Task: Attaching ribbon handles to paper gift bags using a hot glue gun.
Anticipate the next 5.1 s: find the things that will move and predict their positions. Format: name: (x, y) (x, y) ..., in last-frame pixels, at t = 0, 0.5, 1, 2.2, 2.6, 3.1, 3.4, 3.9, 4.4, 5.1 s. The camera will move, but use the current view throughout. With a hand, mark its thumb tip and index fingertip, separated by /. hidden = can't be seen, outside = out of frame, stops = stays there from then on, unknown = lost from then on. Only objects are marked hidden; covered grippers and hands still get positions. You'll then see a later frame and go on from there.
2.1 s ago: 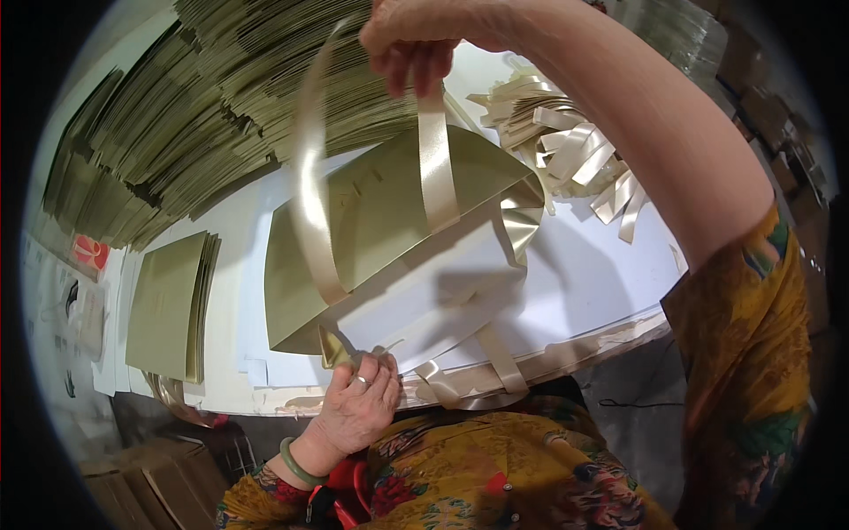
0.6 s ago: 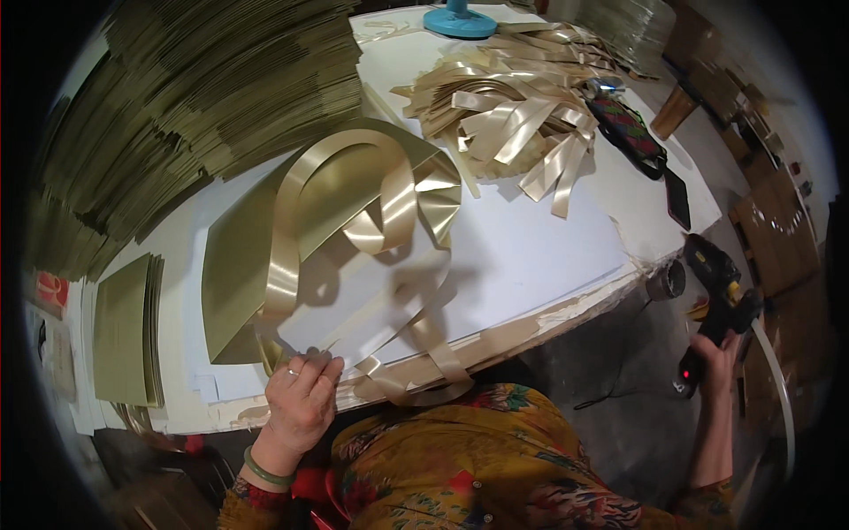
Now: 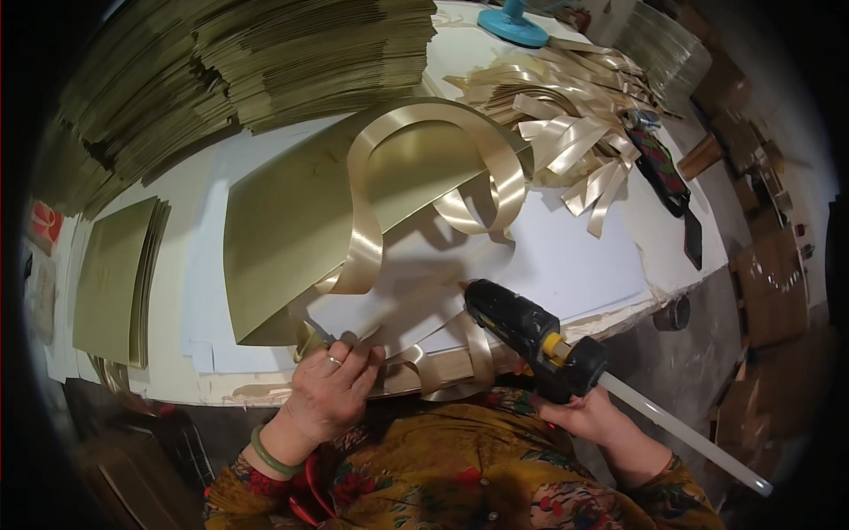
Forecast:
gold paper gift bag with ribbon handles: (365, 225) (362, 225) (363, 221) (355, 229) (356, 228) (350, 226) (345, 227) (354, 227) (359, 226) (359, 220)
black hot glue gun: (537, 338) (547, 343) (540, 331) (481, 345) (496, 333) (421, 312) (410, 317) (476, 294) (526, 273) (418, 320)
right hand: (535, 407)/(524, 377) (545, 407)/(534, 376) (546, 390)/(537, 367) (507, 407)/(488, 375) (527, 393)/(507, 361) (456, 396)/(426, 353) (448, 389)/(424, 343) (496, 360)/(502, 339) (526, 330)/(537, 311) (440, 397)/(421, 358)

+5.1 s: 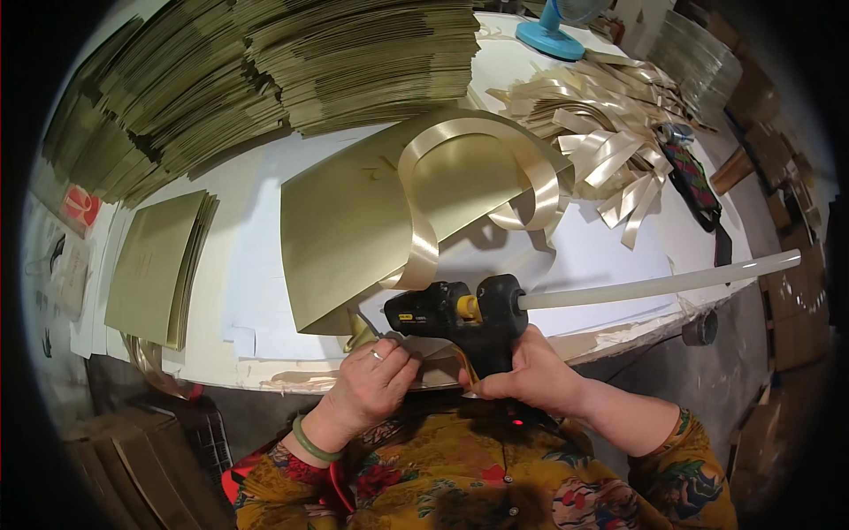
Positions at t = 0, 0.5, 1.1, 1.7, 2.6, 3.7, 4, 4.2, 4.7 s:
gold paper gift bag with ribbon handles: (409, 223) (411, 224) (416, 220) (411, 224) (440, 220) (416, 225) (402, 225) (402, 215) (400, 218)
black hot glue gun: (462, 315) (529, 285) (578, 275) (543, 310) (734, 336) (718, 340) stops
left hand: (405, 377)/(417, 355) (407, 372)/(418, 357) (407, 370)/(422, 355) (645, 452)/(677, 417) (439, 353)/(424, 254) (376, 377)/(359, 319) (378, 375)/(353, 319) (380, 359)/(345, 308) (378, 324)/(384, 306)
right hand: (475, 392)/(460, 354) (537, 351)/(537, 318) (563, 329)/(571, 310) (556, 349)/(563, 340) (716, 365)/(737, 339) (683, 337)/(694, 323) (540, 283)/(507, 252) (532, 275)/(519, 246) (493, 281)/(480, 245)

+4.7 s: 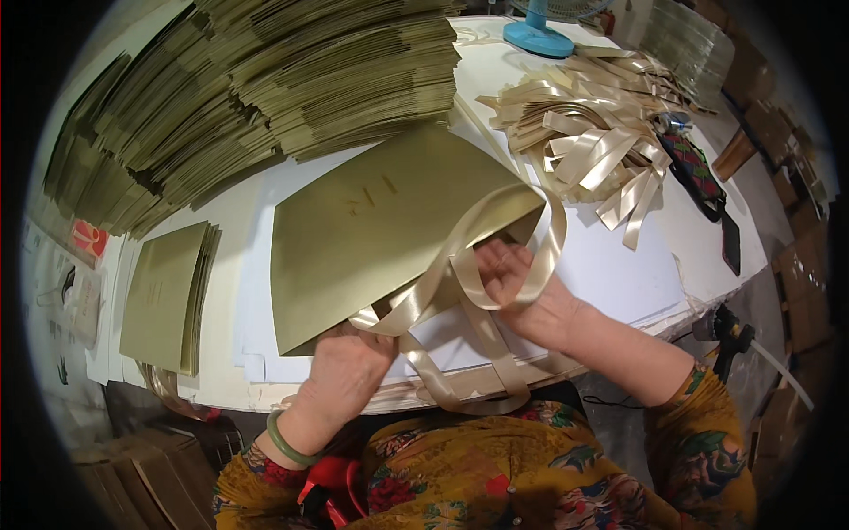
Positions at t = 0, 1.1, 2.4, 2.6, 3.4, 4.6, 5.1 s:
gold paper gift bag with ribbon handles: (395, 238) (400, 268) (383, 270) (388, 268) (392, 265) (408, 261) (405, 256)
champagne satin ribbon handle: (517, 196) (517, 196) (517, 196) (517, 196) (517, 196) (457, 408) (447, 410)
left hand: (380, 345)/(385, 327) (400, 403)/(401, 376) (437, 406)/(446, 414) (430, 409)/(441, 413) (406, 400)/(397, 380) (408, 392)/(411, 352) (375, 401)/(370, 380)
right hand: (494, 295)/(478, 260) (495, 353)/(491, 313) (413, 350)/(399, 324) (412, 349)/(399, 321) (420, 347)/(406, 314) (492, 345)/(499, 341) (529, 311)/(512, 288)

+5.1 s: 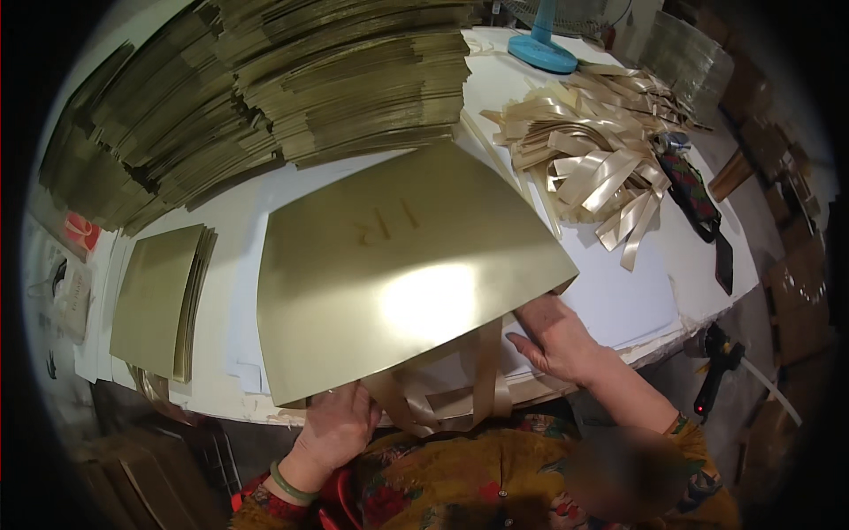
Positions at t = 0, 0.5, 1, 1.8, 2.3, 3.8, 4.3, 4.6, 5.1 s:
gold paper gift bag with ribbon handles: (405, 272) (399, 274) (378, 236) (203, 292) (168, 300) (152, 294) stops
gold paper gift bag: hidden hidden hidden hidden outside outside (380, 266) (407, 278) (407, 283)
champagne satin ribbon handle: (444, 424) (449, 431) (419, 431) (257, 439) (191, 415) (150, 394) stops
left hand: (370, 414)/(366, 393) (325, 376)/(312, 363) (300, 390)/(292, 358) (179, 370)/(167, 346) (150, 349)/(146, 351) (183, 324)/(165, 309) (229, 269)/(264, 253) (304, 314)/(312, 293) (313, 302)/(305, 286)
right hand: (526, 327)/(510, 305) (533, 279)/(528, 282) (541, 320)/(532, 280) (401, 381)/(392, 372) (450, 302)/(438, 291) unknown

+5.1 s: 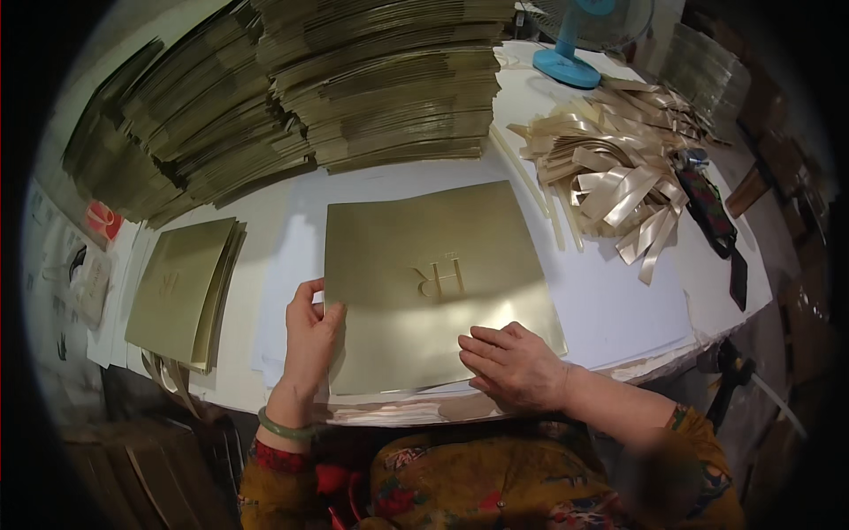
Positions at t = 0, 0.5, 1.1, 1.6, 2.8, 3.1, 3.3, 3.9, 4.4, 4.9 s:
gold paper gift bag: (435, 289) (433, 277) (433, 281) (424, 276) (400, 269) (401, 270) (401, 270) (406, 268) (417, 271) (417, 271)
champagne satin ribbon strip: hidden hidden hidden hidden (644, 233) (644, 233) (644, 233) (643, 239) (645, 245) (628, 270)
champagne satin ribbon strip: hidden hidden hidden hidden (659, 240) (662, 239) (660, 240) (651, 245) (653, 251) (640, 276)
left hand: (342, 303)/(334, 287) (288, 278)/(278, 263) (424, 342)/(426, 327) (321, 309)/(333, 294) (400, 376)/(385, 338) (399, 378)/(381, 346) (398, 378)/(380, 345) (401, 380)/(379, 348) (485, 363)/(500, 323) (535, 348)/(540, 344)
right hand: (482, 380)/(474, 359) (483, 348)/(468, 327) (489, 376)/(472, 342) (488, 308)/(486, 287) (646, 286)/(642, 276) (645, 276)/(645, 278) (653, 265)/(655, 266) (619, 282)/(616, 279) (605, 301)/(609, 296) (556, 352)/(552, 335)

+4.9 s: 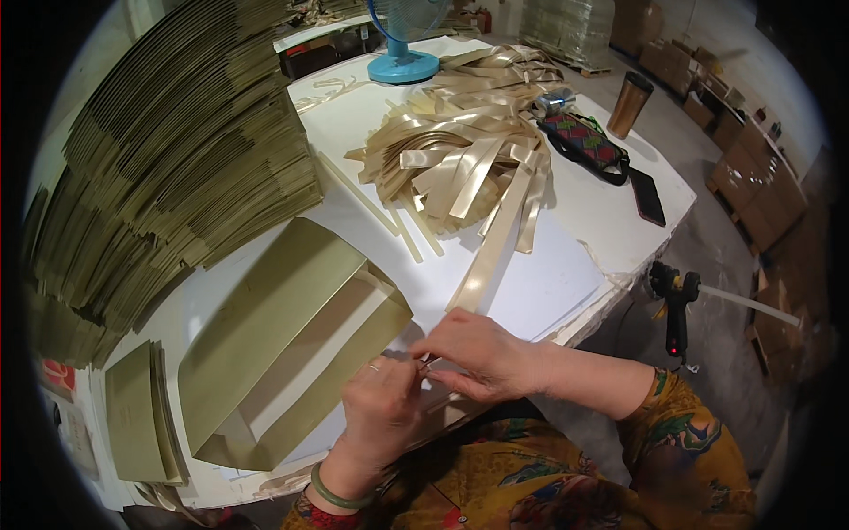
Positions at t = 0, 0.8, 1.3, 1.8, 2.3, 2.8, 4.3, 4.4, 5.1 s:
gold paper gift bag: (289, 342) (289, 342) (289, 342) (289, 342) (289, 342) (289, 342) (286, 344) (284, 344) (270, 325)
champagne satin ribbon strip: (488, 258) (469, 283) (472, 277) (473, 277) (476, 276) (479, 273) (443, 225) (472, 281) (437, 345)
champagne satin ribbon strip: (499, 262) (478, 284) (477, 280) (482, 277) (489, 276) (493, 275) (459, 349) stops
left hand: (418, 373)/(420, 369) (397, 362)/(400, 356) (389, 357)/(392, 355) (399, 351)/(405, 349) (405, 346)/(412, 355) (410, 336)/(417, 349) (343, 416)/(305, 396) (340, 411)/(303, 393) (297, 374)/(298, 397)
right hand: (436, 372)/(424, 358) (407, 366)/(423, 364) (411, 355)/(415, 366) (416, 346)/(413, 351) (419, 347)/(420, 344) (422, 348)/(413, 341) (423, 256)/(426, 276) (400, 343)/(407, 353) (326, 410)/(339, 423)

